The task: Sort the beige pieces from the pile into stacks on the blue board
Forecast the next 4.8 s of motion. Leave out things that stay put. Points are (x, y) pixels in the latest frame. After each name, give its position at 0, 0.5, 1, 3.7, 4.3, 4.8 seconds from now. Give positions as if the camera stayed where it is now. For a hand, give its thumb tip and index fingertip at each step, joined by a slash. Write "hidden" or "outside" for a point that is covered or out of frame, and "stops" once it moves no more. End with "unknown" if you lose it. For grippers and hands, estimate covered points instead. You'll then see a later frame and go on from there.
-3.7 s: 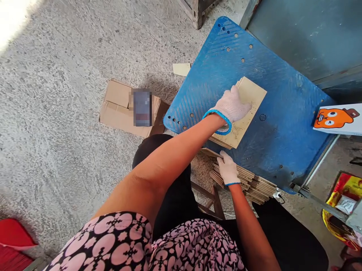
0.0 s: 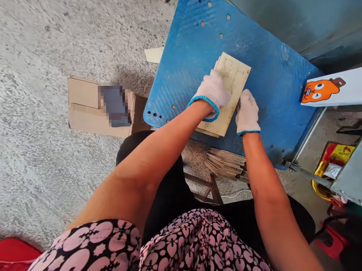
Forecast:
beige wooden board: hidden hidden hidden (235, 191) (248, 181) (254, 147)
left hand: (229, 92)/(216, 80) (282, 99)/(274, 76) (254, 169)/(250, 150) (241, 205)/(237, 186) (251, 179)/(249, 174) (255, 140)/(255, 144)
right hand: (244, 94)/(242, 90) (243, 175)/(246, 169) (233, 183)/(231, 179) unknown

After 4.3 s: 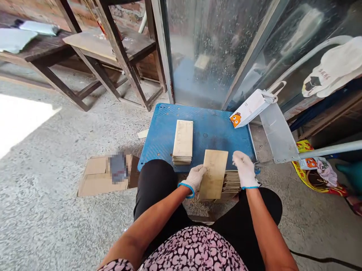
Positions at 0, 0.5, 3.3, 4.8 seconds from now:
beige wooden board: (213, 175) (213, 155) (199, 143) (199, 143)
left hand: (209, 168)/(211, 169) (208, 150)/(211, 153) (204, 132)/(206, 131) (211, 162)/(213, 161)
right hand: (232, 156)/(233, 153) (205, 160)/(221, 146) unknown

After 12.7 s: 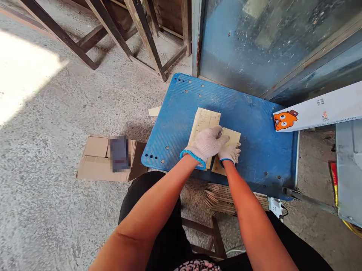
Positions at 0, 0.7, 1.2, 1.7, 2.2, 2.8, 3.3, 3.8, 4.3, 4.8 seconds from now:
beige wooden board with dark smudges: hidden hidden hidden hidden hidden (220, 217) (219, 218) (237, 238) (254, 206) (258, 192)
left hand: (226, 138)/(222, 133) (246, 166)/(242, 159) (215, 208)/(209, 209) (222, 216)/(215, 219) (221, 204)/(213, 209) (215, 220)/(214, 214) (214, 221)/(215, 216) (228, 235)/(227, 234) (252, 203)/(244, 195) (253, 166)/(247, 169)
right hand: (218, 145)/(240, 144) (265, 169)/(267, 167) (283, 192)/(279, 186) (297, 200)/(292, 196) (297, 202)/(296, 207) (297, 203)/(291, 199) (293, 201)/(287, 189) (277, 199)/(271, 194) (265, 197)/(254, 196) (274, 188)/(261, 186)

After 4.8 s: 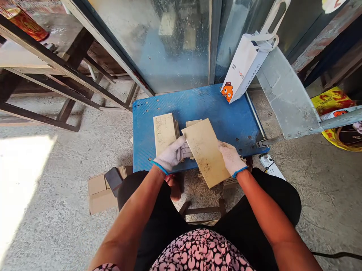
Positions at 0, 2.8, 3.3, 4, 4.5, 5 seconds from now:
beige wooden board with dark smudges: (207, 153) (193, 139) stops
left hand: (188, 136)/(195, 141) (202, 140)/(182, 137) unknown

